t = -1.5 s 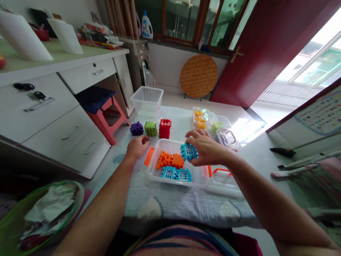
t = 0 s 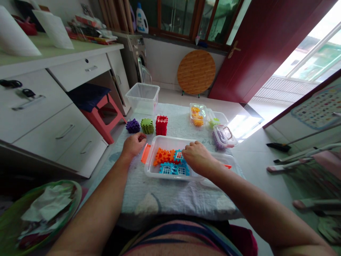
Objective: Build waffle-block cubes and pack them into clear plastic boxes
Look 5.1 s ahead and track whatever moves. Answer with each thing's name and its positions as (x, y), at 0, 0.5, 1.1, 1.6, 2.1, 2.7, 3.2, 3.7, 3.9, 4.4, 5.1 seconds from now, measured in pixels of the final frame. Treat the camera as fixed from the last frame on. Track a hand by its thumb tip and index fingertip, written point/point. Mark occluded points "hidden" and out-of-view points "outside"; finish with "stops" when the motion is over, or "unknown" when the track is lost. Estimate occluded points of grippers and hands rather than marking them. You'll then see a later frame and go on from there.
clear lid with orange handle: (223, 169) (223, 169) (223, 169) (223, 169) (223, 169) (223, 169) (223, 169) (232, 172) (240, 173) (211, 156) (174, 156)
right hand: (186, 156)/(187, 158) (186, 156)/(186, 159) (188, 155)/(187, 157) (178, 161)/(179, 159) (188, 155)/(187, 156) (194, 155)/(192, 153) (223, 169)/(221, 163) (233, 167)/(228, 168) (244, 170)/(238, 169) (218, 149)/(211, 150) (179, 150)/(178, 154)

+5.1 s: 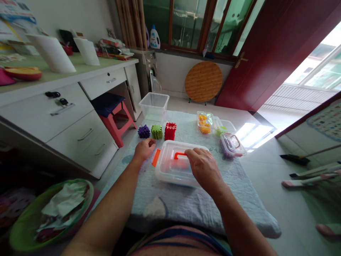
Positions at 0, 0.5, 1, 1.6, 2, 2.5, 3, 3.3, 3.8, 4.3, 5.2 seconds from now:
clear box with orange latches: (182, 176) (182, 176) (183, 174) (183, 173) (183, 174) (199, 160) (199, 128) (191, 122) stops
clear lid with orange handle: (183, 161) (185, 161) (185, 161) (185, 161) (184, 161) (201, 146) (202, 115) (193, 110) (189, 112) stops
left hand: (154, 145)/(155, 144) (155, 136)/(158, 139) (165, 161)/(163, 148) (168, 162)/(161, 148) (162, 161)/(161, 155) (173, 148)/(174, 146) (171, 154)/(174, 152) (171, 155)/(174, 153) (171, 155)/(174, 153) (171, 154)/(174, 154) (169, 146)/(172, 145)
right hand: (188, 156)/(186, 159) (218, 158)/(222, 147) (209, 177)/(214, 159) (204, 177)/(210, 158) (212, 166)/(208, 167) (230, 155)/(227, 151) (220, 128)/(220, 129) (204, 121)/(205, 120) (192, 124)/(193, 121) (192, 128)/(193, 124) (192, 153)/(189, 152)

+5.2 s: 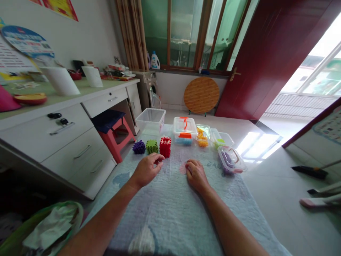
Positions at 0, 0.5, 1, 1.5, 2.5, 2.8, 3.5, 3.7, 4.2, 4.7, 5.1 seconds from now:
clear plastic tub with pink label: (151, 121) (151, 121) (151, 119) (147, 118) (187, 186) (192, 181) (185, 179) (185, 177) (181, 179) stops
left hand: (161, 164)/(165, 162) (153, 135)/(156, 134) (149, 128)/(154, 123) (149, 122)/(151, 124) (206, 229)/(210, 220) (209, 234)/(228, 214) (189, 203)/(189, 203) (195, 201)/(197, 200) (190, 204)/(191, 203) (160, 156)/(163, 148) (162, 149)/(168, 134)
right hand: (188, 169)/(184, 169) (188, 164)/(184, 163) (181, 158)/(178, 157) (182, 161)/(179, 158) (204, 161)/(203, 161) unknown

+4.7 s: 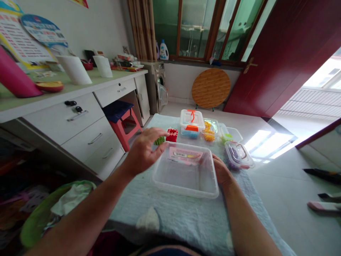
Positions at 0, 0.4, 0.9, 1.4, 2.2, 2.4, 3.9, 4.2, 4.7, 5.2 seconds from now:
red waffle-block stack: (172, 133) (172, 132) (174, 133) (172, 129) (198, 174) (199, 173) (198, 169) (196, 168) stops
left hand: (167, 145)/(171, 137) (168, 140)/(175, 126) (170, 141)/(174, 135) (171, 137)/(173, 130) (193, 181)/(196, 173) (195, 180)/(196, 171) (196, 176)/(197, 162) (194, 173)/(196, 166) (192, 181)/(192, 190) (189, 187)/(196, 190)
right hand: (206, 160)/(202, 155) (208, 158)/(204, 154) (208, 158)/(204, 153) (213, 155)/(210, 152) (212, 170)/(208, 165) stops

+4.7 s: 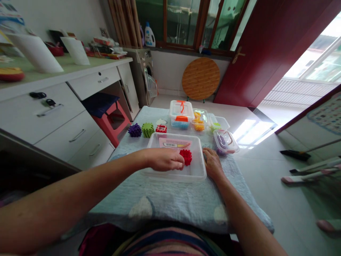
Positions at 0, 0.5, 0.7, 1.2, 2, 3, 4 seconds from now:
red waffle-block stack with white window: (161, 129) (161, 129) (161, 129) (164, 129) (164, 127) hidden (184, 168)
left hand: (181, 168)/(182, 176) (179, 174)/(186, 176) (177, 162)/(182, 169) (160, 137)/(167, 127) (161, 134)/(164, 129) unknown

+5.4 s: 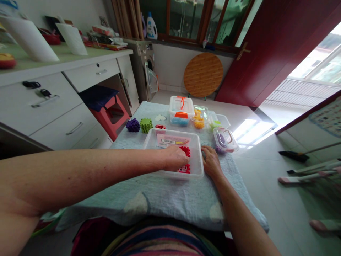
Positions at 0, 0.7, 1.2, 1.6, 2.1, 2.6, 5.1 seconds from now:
red waffle-block stack: (160, 127) (160, 127) (160, 127) (160, 127) (164, 129) (165, 128) (170, 151)
left hand: (179, 169)/(181, 165) (168, 172)/(164, 176) (168, 169)/(168, 172) (163, 117)/(169, 114) (161, 135)/(164, 130) (163, 135)/(165, 133) unknown

